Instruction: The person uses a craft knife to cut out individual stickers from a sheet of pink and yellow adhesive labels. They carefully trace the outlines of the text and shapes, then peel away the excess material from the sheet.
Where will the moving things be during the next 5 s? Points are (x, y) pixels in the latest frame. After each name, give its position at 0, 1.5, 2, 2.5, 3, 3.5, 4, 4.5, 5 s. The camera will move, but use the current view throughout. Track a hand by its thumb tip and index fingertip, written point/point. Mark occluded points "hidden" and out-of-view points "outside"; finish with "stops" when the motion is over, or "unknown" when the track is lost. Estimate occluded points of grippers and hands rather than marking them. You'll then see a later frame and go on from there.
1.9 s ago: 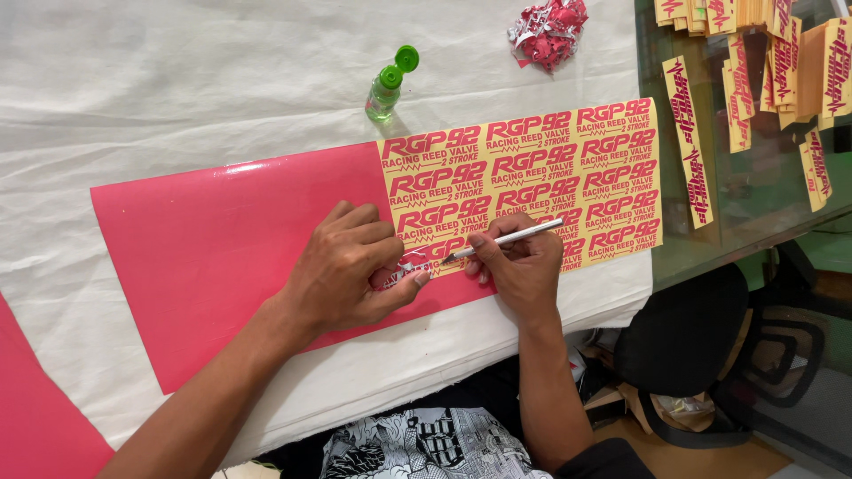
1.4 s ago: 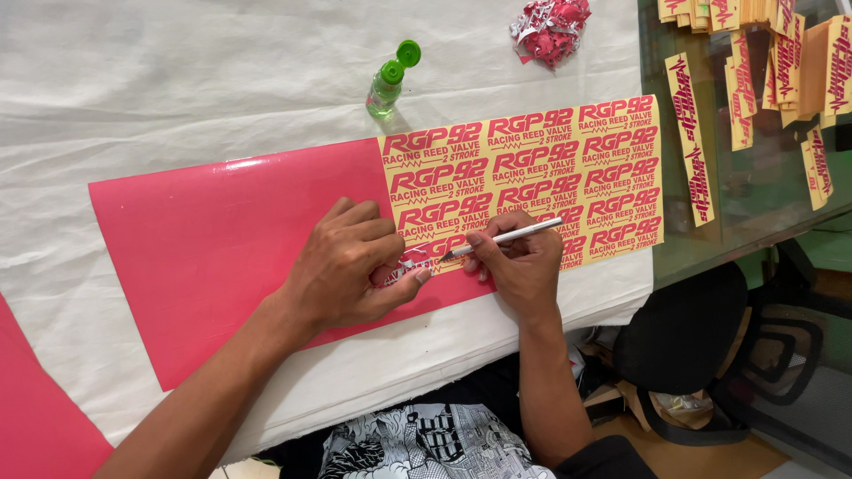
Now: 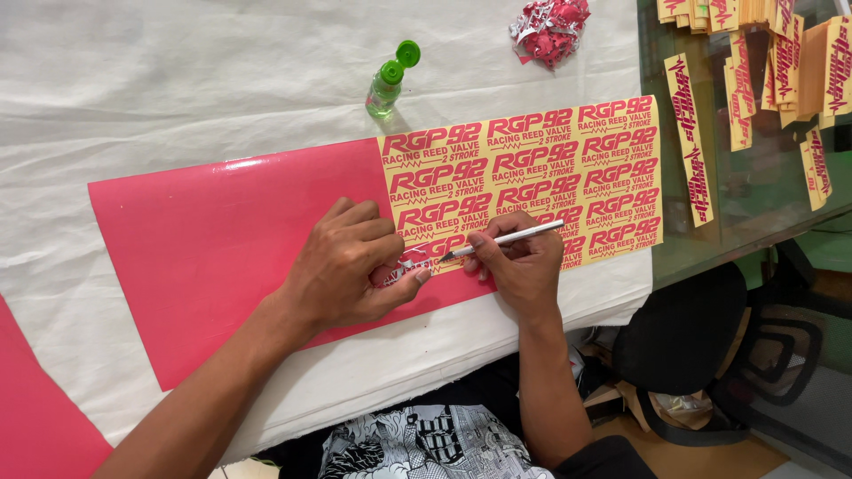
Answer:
silver craft knife: (503, 239) (472, 239) (472, 236) (476, 234) (487, 230) (516, 262) (495, 305) stops
right hand: (470, 234)/(481, 242) (437, 253)/(445, 231) (435, 255)/(447, 227) (436, 253)/(449, 227) (457, 240)/(467, 222) (487, 254)/(500, 256) (470, 279)/(487, 302) stops

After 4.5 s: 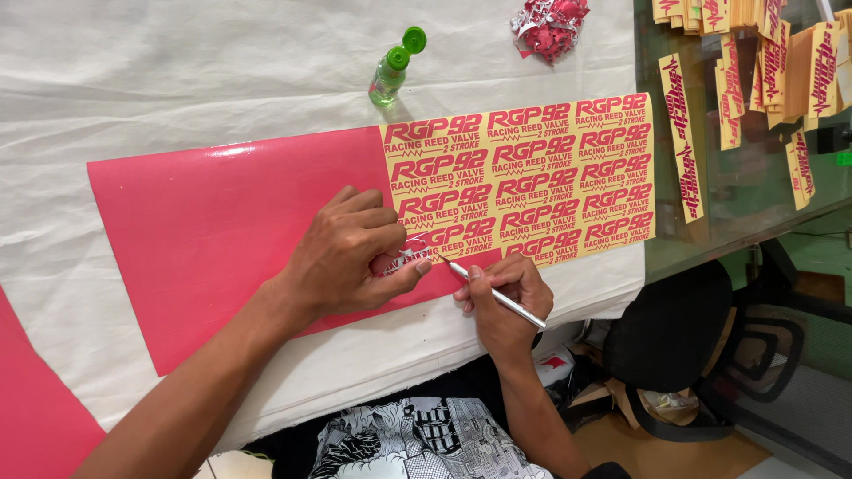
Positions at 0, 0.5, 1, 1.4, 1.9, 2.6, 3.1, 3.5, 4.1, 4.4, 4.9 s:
silver craft knife: (494, 293) (495, 291) (495, 289) (494, 288) (494, 288) (496, 286) (507, 241) stops
right hand: (473, 266)/(486, 290) (475, 265)/(490, 290) (475, 264)/(490, 287) (475, 264)/(491, 286) (475, 265)/(490, 287) (474, 264)/(491, 281) (468, 240)/(490, 239) stops

